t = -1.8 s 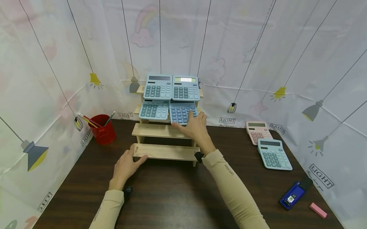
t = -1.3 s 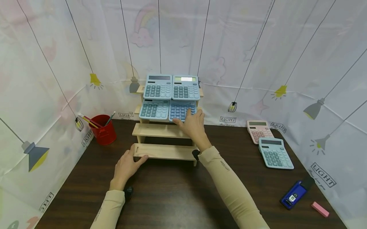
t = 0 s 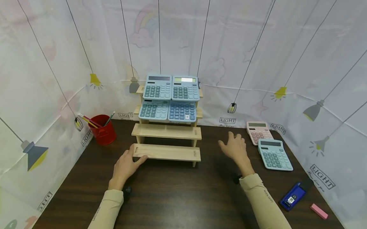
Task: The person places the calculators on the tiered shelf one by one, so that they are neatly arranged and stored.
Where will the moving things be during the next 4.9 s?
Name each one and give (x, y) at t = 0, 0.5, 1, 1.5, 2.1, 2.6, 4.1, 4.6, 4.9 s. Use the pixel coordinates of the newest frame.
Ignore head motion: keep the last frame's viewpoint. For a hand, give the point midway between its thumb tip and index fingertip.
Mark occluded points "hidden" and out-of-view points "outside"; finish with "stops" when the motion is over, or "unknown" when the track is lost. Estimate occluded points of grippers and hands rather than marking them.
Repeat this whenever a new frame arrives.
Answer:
light blue calculator: (275, 155) (275, 155) (274, 153) (272, 152) (269, 153) (264, 152) (211, 139) (200, 139) (194, 138)
right hand: (230, 135) (260, 144) (274, 151) (273, 153) (271, 157) (268, 156) (218, 146) (207, 146) (202, 146)

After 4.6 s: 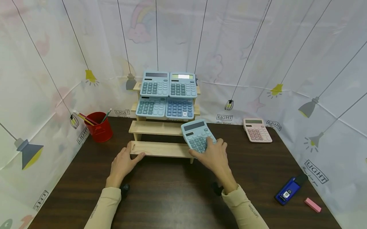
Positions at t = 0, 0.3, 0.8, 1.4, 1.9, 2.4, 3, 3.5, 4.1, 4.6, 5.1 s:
light blue calculator: (198, 136) (192, 135) (183, 134) (180, 132) (176, 131) (169, 131) (154, 129) (149, 128) stops
right hand: (205, 143) (199, 143) (190, 139) (186, 136) (183, 136) (177, 135) (164, 133) (160, 130) (164, 135) (194, 137) (232, 131)

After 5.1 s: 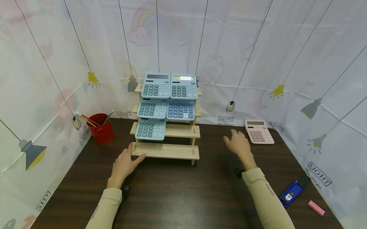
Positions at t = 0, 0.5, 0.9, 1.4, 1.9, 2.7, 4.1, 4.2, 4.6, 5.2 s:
pink calculator: (259, 132) (259, 132) (258, 130) (258, 131) (257, 131) (251, 137) (225, 138) (223, 138) (212, 139) (198, 138)
right hand: (233, 132) (251, 135) (260, 135) (262, 135) (259, 135) (253, 140) (230, 143) (227, 143) (217, 146) (204, 144)

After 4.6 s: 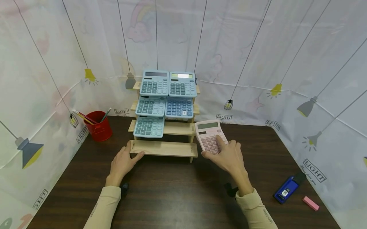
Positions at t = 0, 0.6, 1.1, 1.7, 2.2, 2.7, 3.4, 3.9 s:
pink calculator: (211, 137) (197, 136) (188, 135) (181, 132) (180, 131) (179, 131) stops
right hand: (215, 143) (202, 142) (193, 141) (185, 137) (183, 134) (182, 134) (182, 130) (188, 133)

